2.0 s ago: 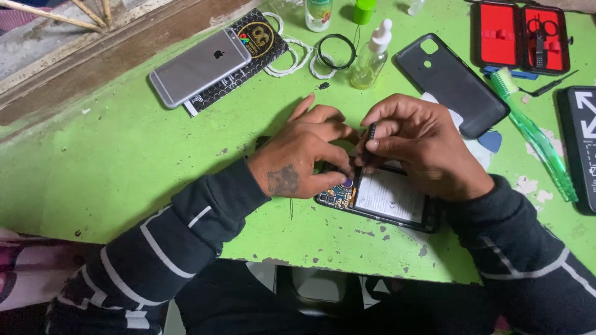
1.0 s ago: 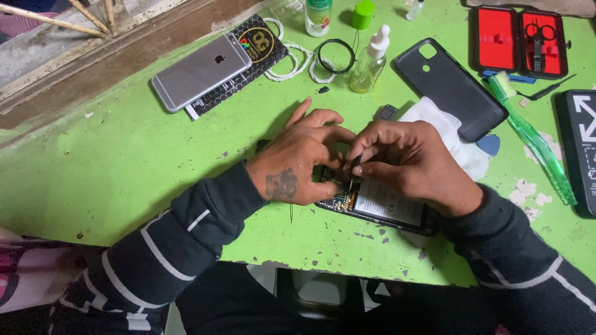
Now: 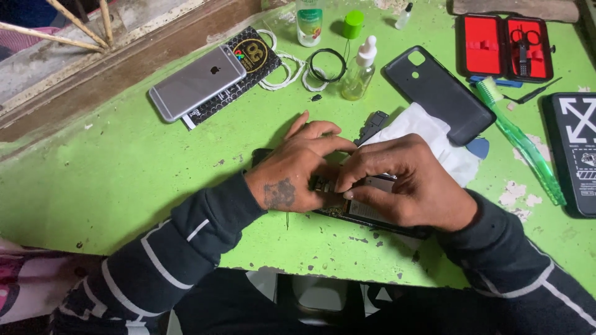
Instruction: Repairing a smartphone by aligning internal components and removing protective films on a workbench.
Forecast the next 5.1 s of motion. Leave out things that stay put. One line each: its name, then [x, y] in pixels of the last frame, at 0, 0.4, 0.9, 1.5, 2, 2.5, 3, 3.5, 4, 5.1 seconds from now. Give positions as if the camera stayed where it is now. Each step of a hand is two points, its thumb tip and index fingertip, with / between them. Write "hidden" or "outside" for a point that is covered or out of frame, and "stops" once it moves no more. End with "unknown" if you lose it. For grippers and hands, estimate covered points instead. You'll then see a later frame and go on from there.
small black precision screwdriver: [346, 194] hidden hidden hidden hidden hidden hidden hidden hidden [356, 139]
left hand: [349, 204]/[353, 169] [349, 202]/[350, 185] [350, 196]/[351, 170] [351, 200]/[338, 186] [324, 192]/[331, 189] [337, 194]/[340, 191] [344, 196]/[340, 190] [346, 196]/[348, 184] [347, 197]/[341, 185] [327, 144]/[333, 141]
right hand: [340, 193]/[340, 193] [341, 192]/[339, 194] [340, 188]/[334, 191] [346, 189]/[337, 196] [348, 192]/[345, 201] [351, 189]/[332, 199] [349, 185]/[333, 186] [351, 184]/[323, 180] [348, 184]/[327, 178] [358, 130]/[348, 101]

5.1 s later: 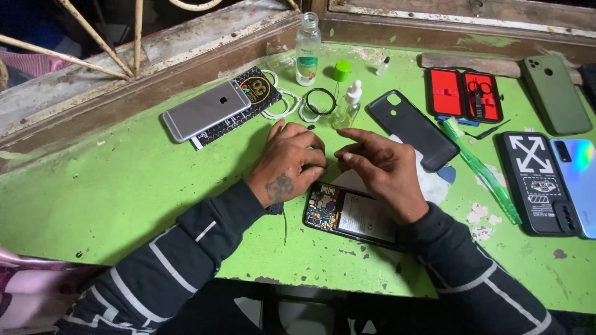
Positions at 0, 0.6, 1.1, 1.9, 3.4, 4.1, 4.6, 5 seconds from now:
small black precision screwdriver: [346, 164] [352, 158] [346, 164] [350, 165] [438, 198] [435, 237] [432, 229] [433, 228]
left hand: [320, 169]/[324, 166] [323, 170]/[326, 169] [326, 167]/[328, 166] [313, 170]/[319, 172] [319, 154]/[311, 155] [372, 263]/[361, 235] [384, 230]/[384, 220] [390, 225]/[394, 216]
right hand: [347, 156]/[339, 132] [361, 146]/[361, 114] [351, 154]/[348, 123] [347, 154]/[347, 137] [446, 182]/[455, 154] [433, 224]/[428, 201] [433, 218]/[426, 194] [433, 214]/[428, 193]

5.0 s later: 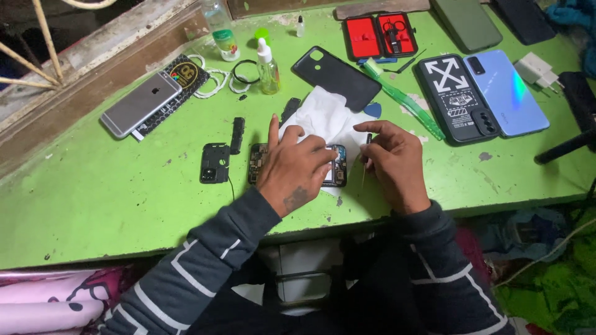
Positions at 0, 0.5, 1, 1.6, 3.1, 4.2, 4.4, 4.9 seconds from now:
small black precision screwdriver: [366, 158] [370, 144] [376, 144] hidden [367, 148] stops
left hand: [329, 166]/[333, 158] [329, 165]/[332, 154] [330, 165]/[329, 159] [318, 144]/[324, 145] [315, 155]/[319, 144] [255, 95]/[266, 87] [251, 91]/[264, 83] [269, 94]/[281, 89]
right hand: [366, 147]/[357, 128] [375, 133]/[379, 116] [377, 150]/[375, 132] [362, 141]/[358, 132] [373, 120]/[367, 116] [362, 138]/[352, 131] [282, 215]/[255, 191] [249, 222]/[236, 188]

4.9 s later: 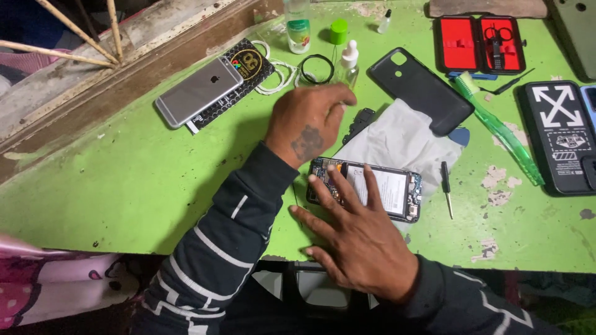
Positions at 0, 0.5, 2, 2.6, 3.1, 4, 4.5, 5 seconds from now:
opened smartphone with exposed battery: [364, 190] [363, 187] [368, 165] stops
thin black antenna cable: [295, 195] hidden [317, 179] [320, 191] [331, 210] [338, 220] [347, 234] [356, 201]
left hand: [340, 103]/[355, 99] [343, 153]/[348, 151] [306, 173]/[301, 173] [315, 205]/[315, 187] [324, 221]/[325, 208] [322, 206]/[325, 207] [341, 263]/[338, 219] [345, 261]/[344, 260]
right hand: [304, 250]/[291, 207] [335, 243]/[317, 211] [345, 206]/[327, 188] [350, 217]/[333, 202] [356, 220]/[338, 209] [362, 215]/[345, 206] [361, 211]/[351, 199] [357, 214]/[349, 197]

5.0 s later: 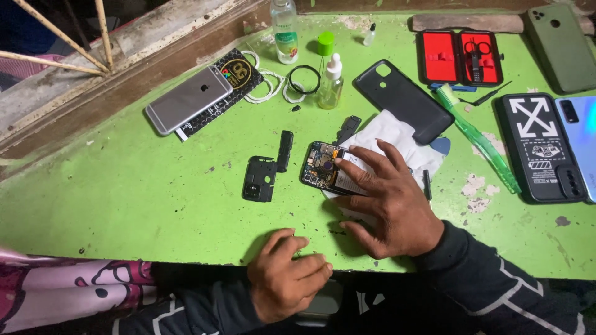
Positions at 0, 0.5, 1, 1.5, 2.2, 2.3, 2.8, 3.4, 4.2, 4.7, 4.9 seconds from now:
thin black antenna cable: [342, 207] [352, 168] [363, 122] [351, 129] [362, 135] [360, 132] [360, 134] [361, 141] [357, 138] stops
left hand: [331, 268]/[330, 267] [327, 258]/[323, 267] [356, 118]/[357, 126] [344, 128]/[352, 136] [359, 137]/[361, 141] [355, 128]/[358, 130] [349, 128]/[356, 130] [350, 131]/[360, 135] [354, 133]/[356, 136] [354, 134]/[356, 135] [350, 131]/[352, 135]
right hand: [343, 222]/[335, 205] [343, 222]/[339, 203] [364, 146]/[361, 138] [355, 128]/[348, 122] [365, 122]/[361, 129] [367, 123]/[365, 129] [368, 134]/[370, 139] [363, 142]/[367, 153] [356, 141]/[354, 151] stops

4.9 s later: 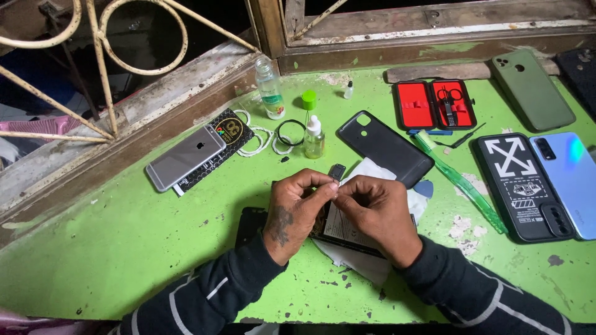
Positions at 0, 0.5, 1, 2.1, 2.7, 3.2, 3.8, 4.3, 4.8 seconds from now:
thin black antenna cable: [337, 187] [355, 171] [373, 191] [391, 194] [352, 203] [345, 206] [364, 211] [359, 200] [354, 164]
left hand: [332, 182]/[335, 184] [332, 186]/[339, 183] [354, 206]/[359, 204] [384, 204]/[386, 205] [342, 200]/[343, 199] [334, 208]/[340, 207] [357, 206]/[363, 207] [354, 200]/[358, 190] [371, 168]/[374, 173]
right hand: [333, 192]/[334, 200] [372, 154]/[368, 160] [392, 177]/[386, 177] [399, 177]/[394, 178] [365, 222]/[364, 207] [366, 226]/[358, 206] [363, 215]/[360, 217] [370, 195]/[372, 206] [374, 187]/[369, 184]

